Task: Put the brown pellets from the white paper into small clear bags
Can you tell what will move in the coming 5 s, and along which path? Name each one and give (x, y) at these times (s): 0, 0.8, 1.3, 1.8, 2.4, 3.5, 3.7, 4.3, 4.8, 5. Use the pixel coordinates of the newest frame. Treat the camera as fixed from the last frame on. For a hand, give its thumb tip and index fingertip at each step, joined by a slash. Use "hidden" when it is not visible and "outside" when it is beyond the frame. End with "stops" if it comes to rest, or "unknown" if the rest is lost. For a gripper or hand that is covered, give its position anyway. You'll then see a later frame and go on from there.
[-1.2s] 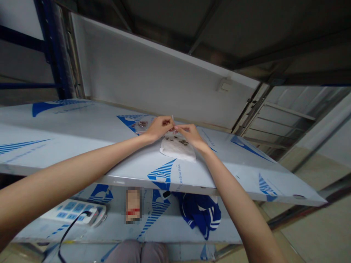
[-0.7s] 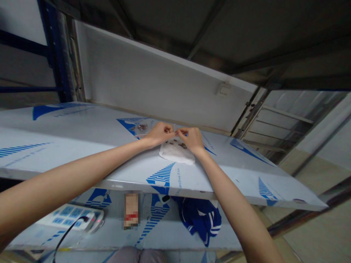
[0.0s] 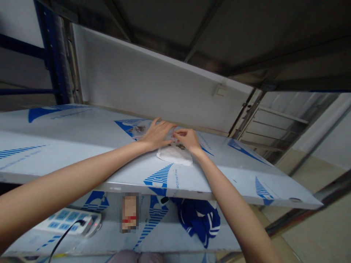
left hand: (174, 140)/(176, 126) (175, 141)/(175, 129) (174, 146)/(175, 134) (178, 146)/(178, 135) (176, 142)/(176, 129) (175, 140)/(174, 128) (174, 140)/(173, 128) (175, 143)/(175, 129) stops
right hand: (174, 132)/(172, 135) (178, 136)/(174, 136) (183, 150)/(181, 149) (177, 136)/(175, 129) (182, 148)/(180, 149) (177, 142)/(176, 142) (178, 141)/(176, 143) (182, 139)/(181, 139) (180, 138)/(178, 139) (176, 135)/(175, 135)

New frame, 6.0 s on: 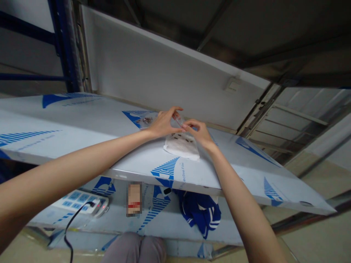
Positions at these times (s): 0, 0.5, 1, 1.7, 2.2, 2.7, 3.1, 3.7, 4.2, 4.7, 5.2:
small clear plastic bag: (178, 123) (177, 138) (177, 140) (176, 126) (177, 128) (181, 133) (181, 132) (179, 132) (181, 131) (182, 132) (181, 136)
left hand: (184, 132)/(183, 111) (181, 123)/(180, 125) (181, 128)/(179, 131) (177, 114)/(176, 117) (178, 116)/(176, 119) (180, 117)/(179, 120) (179, 118)/(179, 120) (178, 116)/(178, 118) (180, 117)/(180, 118) (183, 121)/(181, 123) (183, 124)/(182, 126)
right hand: (182, 125)/(182, 129) (187, 124)/(186, 128) (182, 133)/(182, 132) (186, 140)/(184, 139) (189, 134)/(188, 135) (187, 119)/(187, 119) (190, 118)/(189, 119) (185, 124)/(184, 124) (187, 122)/(194, 117) (185, 123)/(194, 119) (184, 125)/(192, 123)

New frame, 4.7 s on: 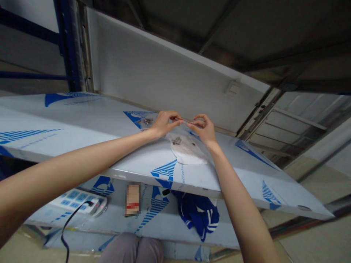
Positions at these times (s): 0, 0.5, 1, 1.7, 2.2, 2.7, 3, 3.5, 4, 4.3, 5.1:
small clear plastic bag: (183, 133) (182, 137) (144, 96) (159, 128) (150, 121) stops
small clear plastic bag: hidden hidden hidden (205, 140) (204, 125) (188, 131) (188, 130) (182, 132) (184, 131) (184, 130) (179, 129)
left hand: (183, 122)/(181, 124) (184, 125)/(183, 127) (152, 87)/(151, 91) (166, 122)/(161, 125) (175, 131)/(173, 128) (180, 135)/(181, 134) (179, 132)/(181, 132) (182, 134)/(179, 132) (180, 127)/(178, 130) (181, 129)/(185, 119) (179, 133)/(184, 122)
right hand: (186, 124)/(194, 121) (185, 126)/(193, 124) (189, 139)/(185, 135) (206, 141)/(203, 141) (201, 127)/(201, 124) (190, 129)/(191, 125) (190, 128)/(191, 125) (183, 133)/(181, 132) (188, 131)/(186, 134) (190, 131)/(188, 133) (195, 145)/(196, 145)

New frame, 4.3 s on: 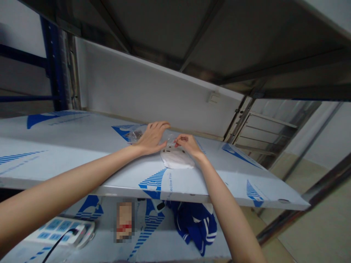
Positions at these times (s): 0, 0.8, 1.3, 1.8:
left hand: (167, 139)/(171, 130) (167, 143)/(171, 132) (169, 147)/(170, 135) (168, 144)/(167, 133)
right hand: (176, 141)/(175, 143) (183, 153)/(185, 153) (175, 139)/(174, 138) (174, 139)/(173, 139)

